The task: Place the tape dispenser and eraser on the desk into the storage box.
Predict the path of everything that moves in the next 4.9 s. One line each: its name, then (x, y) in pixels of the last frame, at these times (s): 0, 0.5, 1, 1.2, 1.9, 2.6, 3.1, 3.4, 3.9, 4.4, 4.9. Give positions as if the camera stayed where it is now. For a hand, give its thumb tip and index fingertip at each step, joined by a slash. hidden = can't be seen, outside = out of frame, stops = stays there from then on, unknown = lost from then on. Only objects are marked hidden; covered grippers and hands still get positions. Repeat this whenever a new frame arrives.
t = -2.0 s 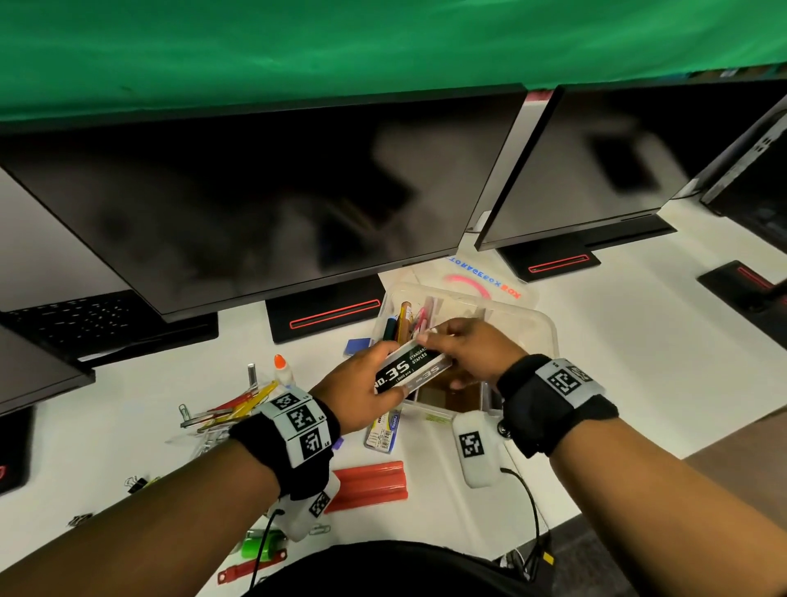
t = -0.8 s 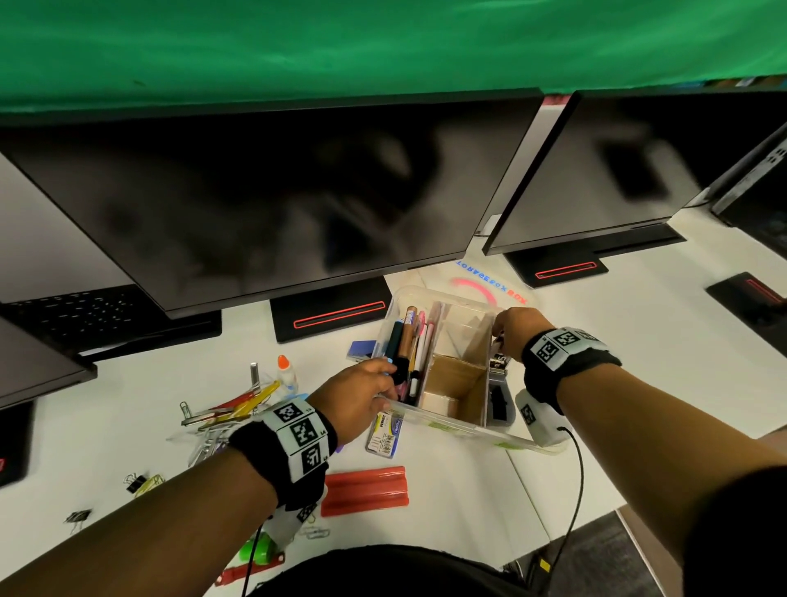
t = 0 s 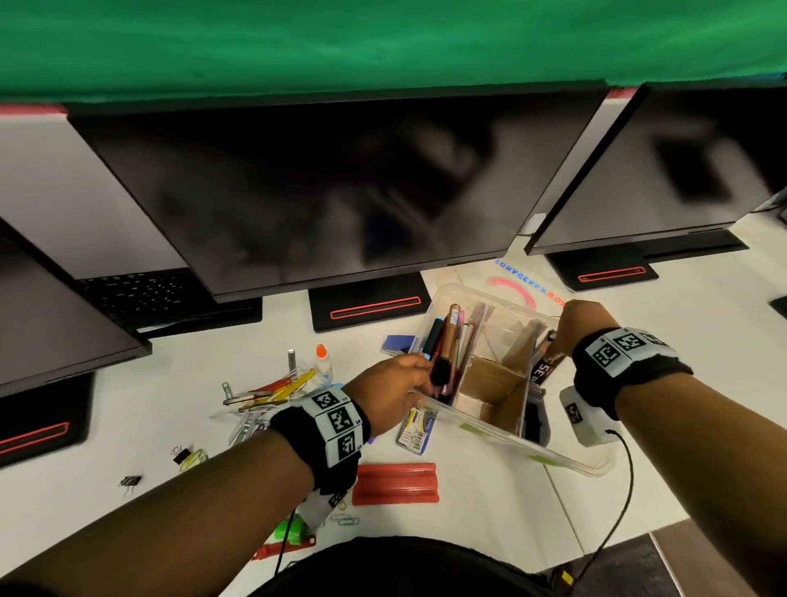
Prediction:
red and black board eraser: (395, 484) (395, 484) (395, 484) (366, 487) (577, 358) (557, 383) (564, 375) stops
blue and grey hole punch: (397, 343) (397, 343) (397, 343) (397, 343) (397, 343) (397, 343) (397, 343) (397, 343) (394, 325) (390, 304) (469, 339)
left hand: (423, 386)/(435, 382) (315, 372)/(331, 373) (282, 413)/(297, 409) (318, 390)/(335, 389) (422, 388)/(429, 383) (420, 392)/(425, 389) (377, 349)/(391, 345) (354, 344)/(366, 333) (414, 348)/(411, 339) (385, 307)/(377, 305) (454, 340)/(464, 321)
right hand: (549, 352)/(568, 336) (509, 325)/(527, 323) (357, 489)/(348, 445) (368, 506)/(344, 456) (585, 349)/(580, 317) (568, 372)/(570, 361) (521, 355)/(522, 339) (432, 413)/(440, 399) (440, 416)/(431, 406) (444, 390)/(440, 379) (473, 348)/(477, 338)

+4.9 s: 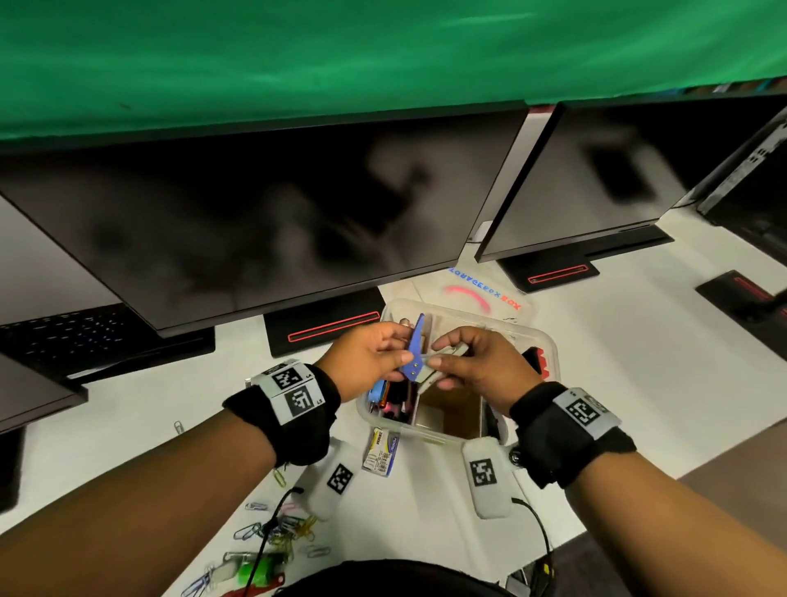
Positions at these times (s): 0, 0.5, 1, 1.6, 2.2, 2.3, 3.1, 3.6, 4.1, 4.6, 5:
blue and grey hole punch: (422, 353) (501, 396) (495, 418) (490, 418) stops
white glue bottle with orange cap: (279, 384) (279, 384) (279, 384) (279, 384) (302, 380) (306, 380) (343, 374) (500, 353) (515, 414) stops
left hand: (409, 354)/(419, 334) (369, 371)/(384, 340) (372, 370)/(378, 351) (373, 373)/(378, 356) (307, 339)/(324, 331) (286, 359)/(303, 344) (331, 340)/(341, 335) (385, 386)/(394, 369) (380, 410)/(385, 404) (341, 372)/(356, 351) (373, 378)/(370, 380)
right hand: (427, 361)/(431, 350) (497, 382)/(516, 395) (488, 401)/(494, 383) (506, 426)/(506, 429) (449, 357)/(464, 369) (406, 360)/(415, 366) (356, 416)/(361, 377) (495, 335)/(502, 314) (519, 402)/(523, 396) (512, 389)/(519, 388) (517, 383)/(516, 386)

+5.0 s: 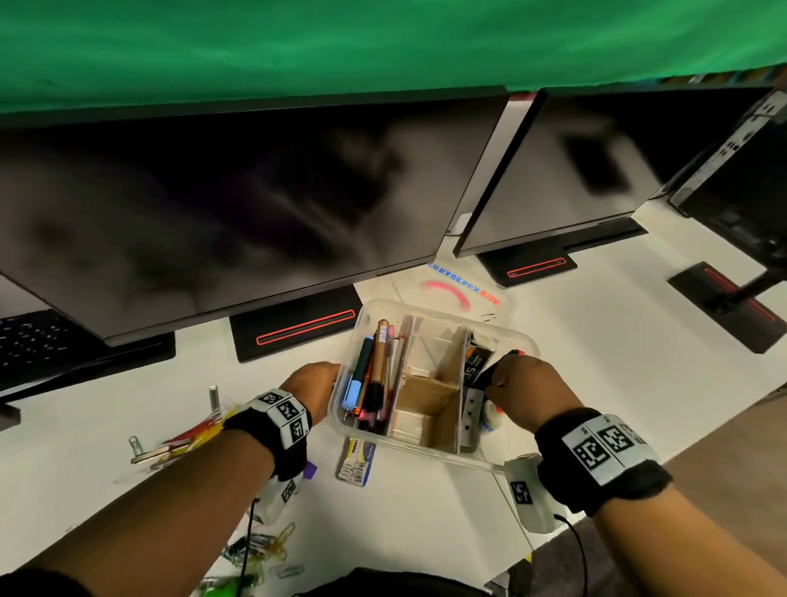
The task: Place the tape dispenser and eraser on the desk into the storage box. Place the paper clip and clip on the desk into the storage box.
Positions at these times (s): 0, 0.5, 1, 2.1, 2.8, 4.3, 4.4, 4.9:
small bottle with purple cap: hidden (337, 354) (452, 365) hidden hidden hidden hidden (489, 423)
small blue and yellow staple box: (357, 460) (357, 460) (357, 460) (357, 460) (357, 460) (409, 414) (422, 407) (475, 347)
left hand: (347, 382)/(345, 384) (337, 344)/(344, 332) (370, 394)/(379, 373) (356, 423)/(357, 419) (327, 475)/(350, 450) (405, 438)/(421, 374) (405, 434)/(419, 363) (345, 420)/(365, 410)
right hand: (497, 386)/(496, 388) (373, 382)/(377, 354) (436, 362)/(445, 364) (490, 415)/(491, 407) (429, 438)/(439, 432) (420, 417)/(414, 406) (433, 406)/(432, 398) (483, 353)/(492, 344)

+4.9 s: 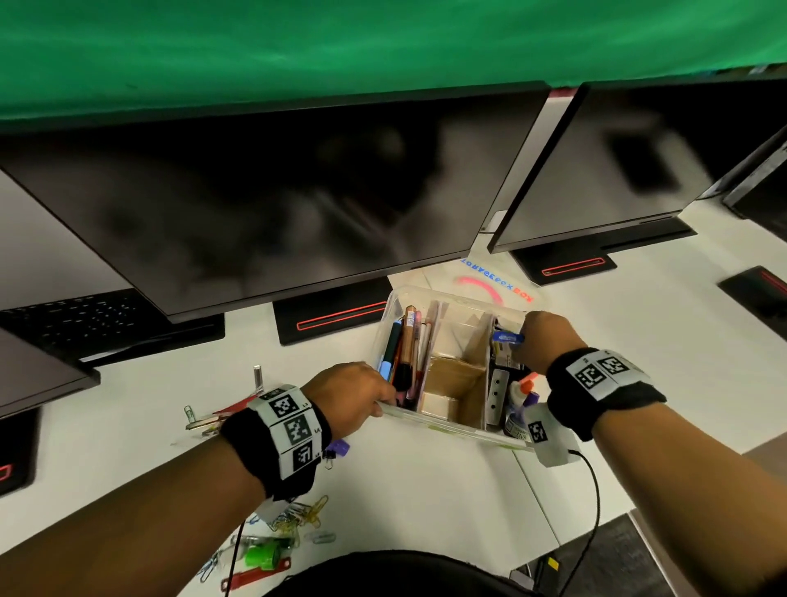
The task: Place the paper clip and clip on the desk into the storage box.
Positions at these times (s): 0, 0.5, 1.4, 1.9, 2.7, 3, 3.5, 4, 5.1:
small purple stamp: (338, 448) (338, 448) (332, 449) (285, 468) hidden hidden hidden (448, 383) hidden
small light blue stamp: (301, 407) (301, 407) (301, 407) (301, 407) (298, 413) (309, 422) (327, 435) (430, 371) (429, 400)
small pink stamp: hidden hidden hidden (99, 572) (125, 558) (173, 533) (265, 455) (303, 448) (332, 429)
small brown stamp: hidden hidden (309, 420) (309, 420) (290, 429) (294, 433) (291, 436) hidden hidden
left hand: (378, 401)/(397, 394) (375, 408)/(396, 396) (188, 494)/(209, 483) (90, 522)/(117, 496) (138, 559)/(139, 541) (176, 527)/(182, 521) (267, 452)/(279, 428) (301, 442)/(314, 430) (345, 403)/(350, 399)
right hand: (515, 346)/(523, 338) (507, 358)/(520, 349) (341, 447)/(317, 432) (286, 472)/(273, 463) (308, 423)/(291, 400) (310, 433)/(304, 412) (327, 444)/(325, 429) (424, 386)/(424, 369) (467, 394)/(466, 386)

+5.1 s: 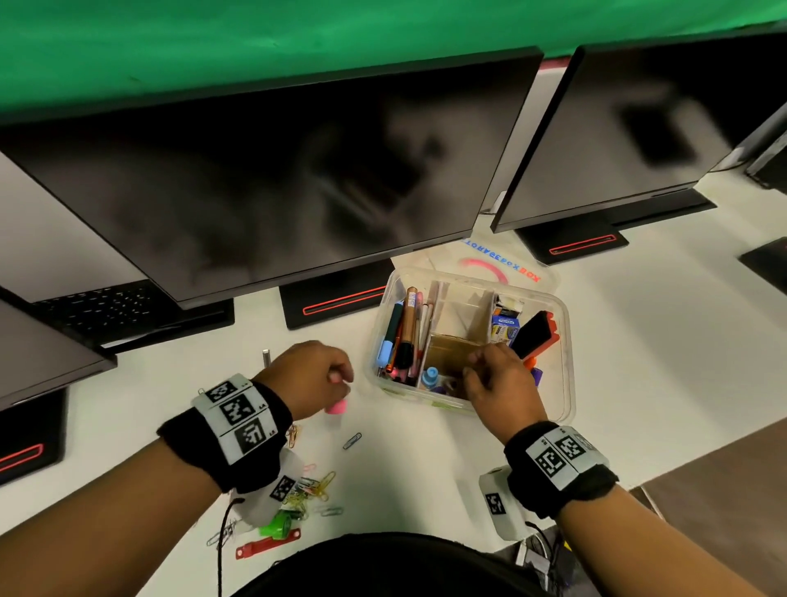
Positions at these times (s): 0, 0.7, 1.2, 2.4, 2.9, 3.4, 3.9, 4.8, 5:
small pink stamp: (336, 405) (460, 378) hidden hidden hidden hidden hidden hidden hidden
small green stamp: (277, 526) (277, 526) (277, 526) (269, 523) hidden hidden hidden hidden (485, 359)
red paper fastener: (268, 543) (268, 543) hidden (259, 543) (282, 477) stops
green paper fastener: hidden hidden hidden (120, 528) (137, 513) (165, 484) (193, 456) hidden hidden
left hand: (347, 379)/(352, 376) (466, 386)/(471, 373) (441, 373)/(448, 377) (118, 539)/(136, 516) (138, 541)/(128, 500) (241, 455)/(262, 442) (261, 458)/(277, 442) (422, 365)/(433, 354) (438, 366)/(453, 351)
right hand: (468, 370)/(468, 362) (497, 367)/(485, 362) (488, 370)/(477, 366) (290, 572)/(263, 564) (282, 452)/(264, 448) (283, 395)/(269, 380) (296, 410)/(297, 405) (480, 368)/(472, 353) (484, 374)/(465, 353)

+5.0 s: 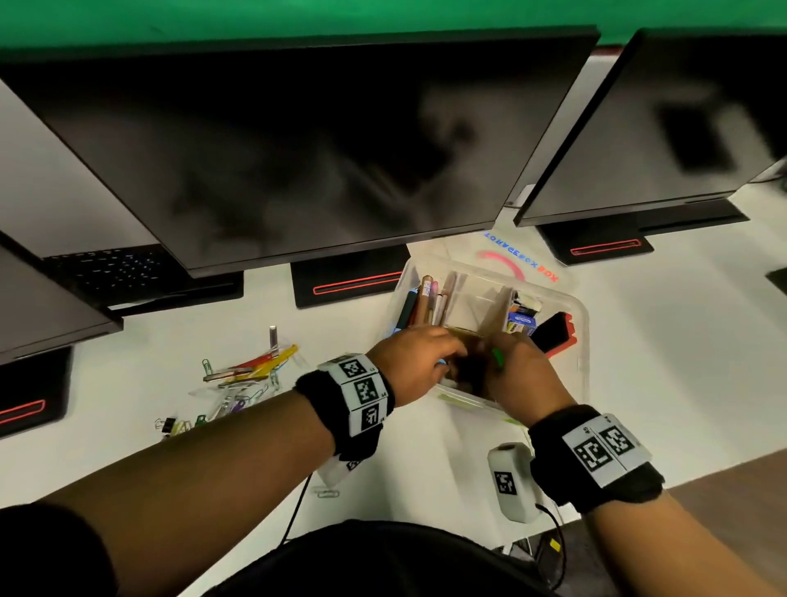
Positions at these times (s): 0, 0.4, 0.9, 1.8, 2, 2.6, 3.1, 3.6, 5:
small green stamp: (498, 357) (452, 376) (446, 377) hidden hidden hidden hidden hidden hidden
red paper fastener: (282, 456) (282, 456) (282, 456) (270, 452) (266, 449) (284, 446) (271, 447) hidden hidden
green paper fastener: hidden hidden hidden (202, 423) (213, 422) (215, 431) (216, 423) (231, 417) (232, 423)
purple paper fastener: (49, 547) (49, 547) (49, 547) (178, 438) (183, 433) hidden hidden (196, 438) hidden
left hand: (449, 359)/(466, 345) (361, 343)/(378, 337) (220, 446)/(232, 430) (212, 460)/(196, 437) (218, 455)/(207, 429) (198, 435)/(202, 437) (230, 429)/(212, 426) (236, 425)/(219, 417) (233, 431)/(221, 429)
right hand: (496, 371)/(478, 349) (457, 359)/(450, 344) (335, 465)/(338, 446) (275, 457)/(279, 427) (278, 445)/(275, 428) (297, 414)/(291, 428) (276, 435)/(286, 431) (281, 426)/(280, 421) (274, 399)/(287, 408)

